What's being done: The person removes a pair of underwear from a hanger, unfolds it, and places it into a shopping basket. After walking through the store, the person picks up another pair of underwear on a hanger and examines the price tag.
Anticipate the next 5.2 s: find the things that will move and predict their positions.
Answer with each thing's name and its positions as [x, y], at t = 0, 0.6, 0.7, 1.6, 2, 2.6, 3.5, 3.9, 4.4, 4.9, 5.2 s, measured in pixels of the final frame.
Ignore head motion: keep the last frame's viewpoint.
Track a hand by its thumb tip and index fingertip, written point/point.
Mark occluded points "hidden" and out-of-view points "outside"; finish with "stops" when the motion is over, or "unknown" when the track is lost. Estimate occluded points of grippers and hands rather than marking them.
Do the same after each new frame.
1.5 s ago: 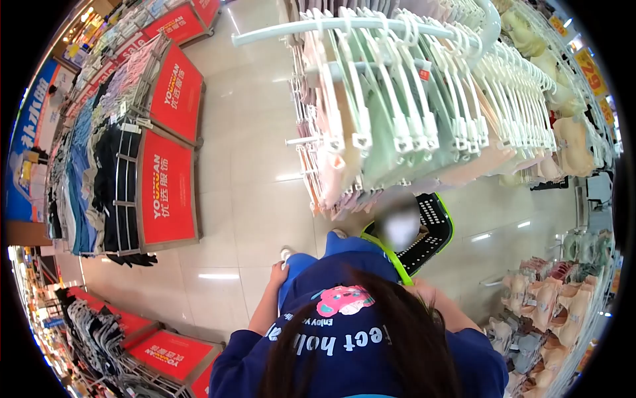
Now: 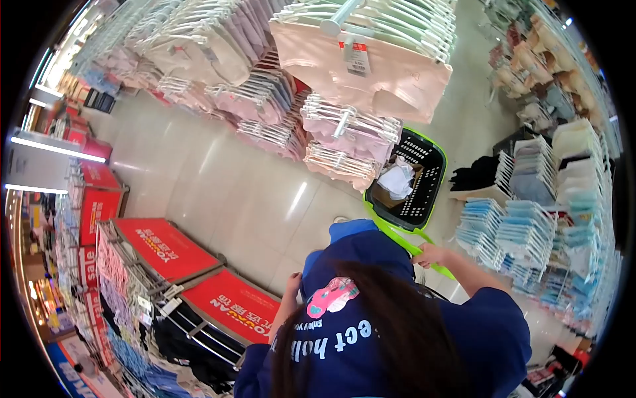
black shopping basket with green handle: [406, 180] [368, 224] [363, 229] [323, 219] [288, 212] [291, 218] [310, 220] [311, 215] [310, 212] [278, 199] [278, 199]
pale pink underwear on a white hanger: [360, 72] [360, 72] [360, 72] [360, 72] [360, 72] [360, 72] [381, 83] [350, 77] [319, 104] [171, 155] [153, 157]
left hand: [301, 272]/[302, 273] [255, 271]/[257, 270] [257, 270]/[259, 269] [219, 215]/[221, 215] [188, 194]/[192, 193] [199, 180]/[201, 179] [281, 33]/[280, 25] outside [216, 29]/[222, 25] [102, 118]/[103, 116] [93, 116]/[95, 115]
right hand: [412, 264]/[420, 260] [332, 317]/[337, 319] [326, 314]/[332, 316] [259, 266]/[268, 270] [207, 233]/[212, 240] [197, 232]/[206, 238] [200, 239]/[208, 244] [195, 233]/[199, 235] [190, 219]/[205, 225] [158, 199]/[175, 220] [114, 189]/[124, 179]

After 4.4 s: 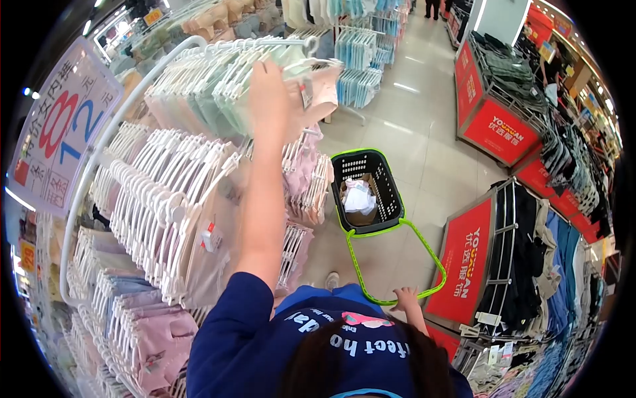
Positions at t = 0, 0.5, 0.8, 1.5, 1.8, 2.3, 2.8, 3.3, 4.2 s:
black shopping basket with green handle: [367, 191] [361, 203] stops
pale pink underwear on a white hanger: [310, 98] [347, 219] [337, 304] [253, 374] [259, 369] [265, 371] [242, 384] [233, 383] [249, 359]
left hand: [279, 69]/[274, 71] [304, 255]/[301, 252] [273, 365]/[272, 362] outside/[213, 387] unknown
right hand: [392, 311]/[396, 291] [397, 235]/[412, 205] [407, 264]/[390, 252] [254, 375]/[251, 377] [241, 365]/[238, 365] [242, 386]/[231, 373] outside/[229, 386] [222, 394]/[209, 382] [230, 373]/[208, 353]

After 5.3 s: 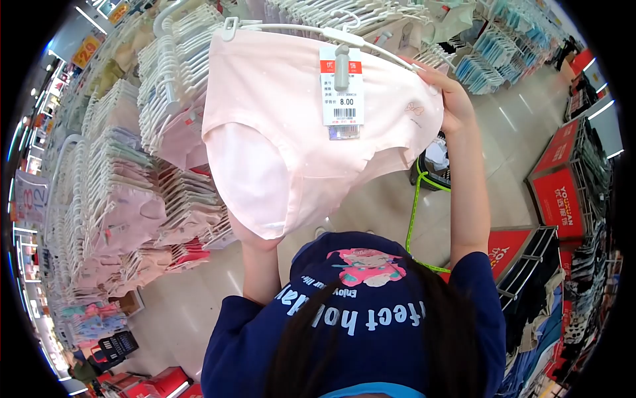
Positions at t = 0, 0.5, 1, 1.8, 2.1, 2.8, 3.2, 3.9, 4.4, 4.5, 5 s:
pale pink underwear on a white hanger: [316, 127] [445, 87] [473, 137] [352, 92] [361, 103] [388, 147] [360, 175] [381, 151] [416, 168] [412, 175] [406, 165]
left hand: [223, 191]/[247, 157] [420, 249]/[451, 170] [437, 221]/[453, 200] [326, 157]/[293, 123] [339, 151]/[318, 128] [372, 213]/[368, 158] [370, 169]/[367, 154] [370, 200]/[388, 182] [369, 204]/[372, 179] [371, 203]/[371, 185] [365, 180]/[365, 181]
right hand: [422, 73]/[399, 60] [403, 67]/[391, 60] [408, 90]/[416, 88] [444, 78]/[431, 70] [458, 75]/[441, 64] [451, 126]/[443, 118] [393, 184]/[388, 178] [390, 160]/[373, 153] [423, 155]/[395, 155] [424, 156]/[392, 159] [447, 163]/[422, 145]

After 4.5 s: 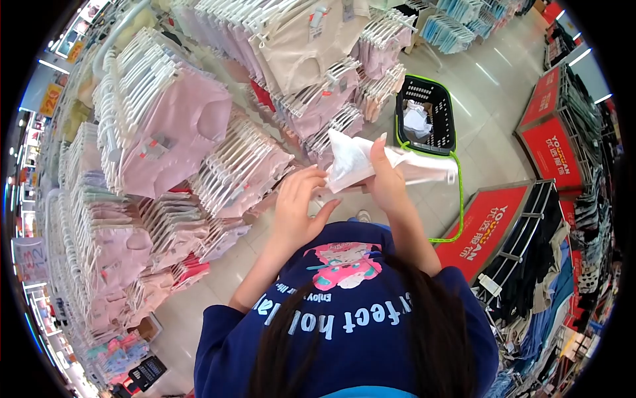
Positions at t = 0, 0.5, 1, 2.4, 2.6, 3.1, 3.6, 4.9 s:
pale pink underwear on a white hanger: [370, 162] [358, 154] [356, 149] [353, 145] [351, 157] [330, 127] [335, 151] [331, 159]
left hand: [331, 200]/[325, 182] [316, 179]/[312, 183] [324, 177]/[314, 148] [279, 142]/[298, 147] [282, 142]/[301, 149] [342, 169]/[304, 123] [313, 125]/[322, 114] [207, 178]/[218, 185]
right hand: [378, 139]/[345, 148] [407, 142]/[375, 126] [382, 132]/[359, 110] [386, 154]/[362, 114] [383, 172]/[356, 130] [340, 152]/[322, 129] [362, 144]/[346, 115] [415, 88]/[389, 90]

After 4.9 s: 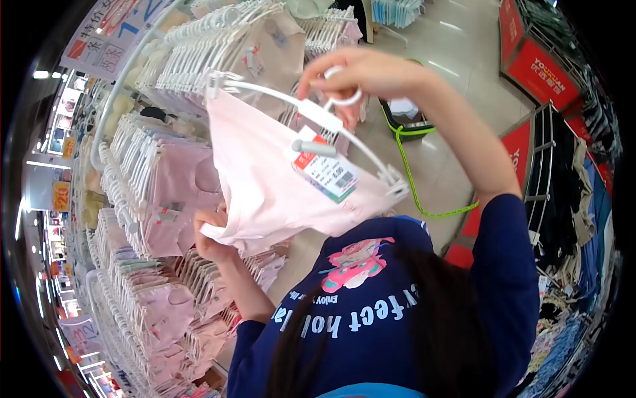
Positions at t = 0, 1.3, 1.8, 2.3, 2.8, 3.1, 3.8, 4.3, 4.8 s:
pale pink underwear on a white hanger: [288, 177] [270, 175] [263, 163] [265, 175] [285, 195] [293, 211] [222, 193] [224, 187] [242, 168]
left hand: [207, 225]/[217, 227] [263, 214]/[253, 181] [292, 242]/[265, 190] [306, 234]/[282, 188] [289, 232]/[275, 207] [236, 216]/[262, 228] [272, 224]/[237, 192] [280, 236]/[264, 215] [294, 240]/[247, 192]
right hand: [318, 88]/[303, 101] [299, 91]/[291, 98] [288, 82]/[286, 89] [282, 104]/[281, 110] [287, 132]/[288, 144] [268, 152]/[265, 162] [209, 121]/[206, 134] [235, 116]/[230, 126] [254, 108]/[246, 117]

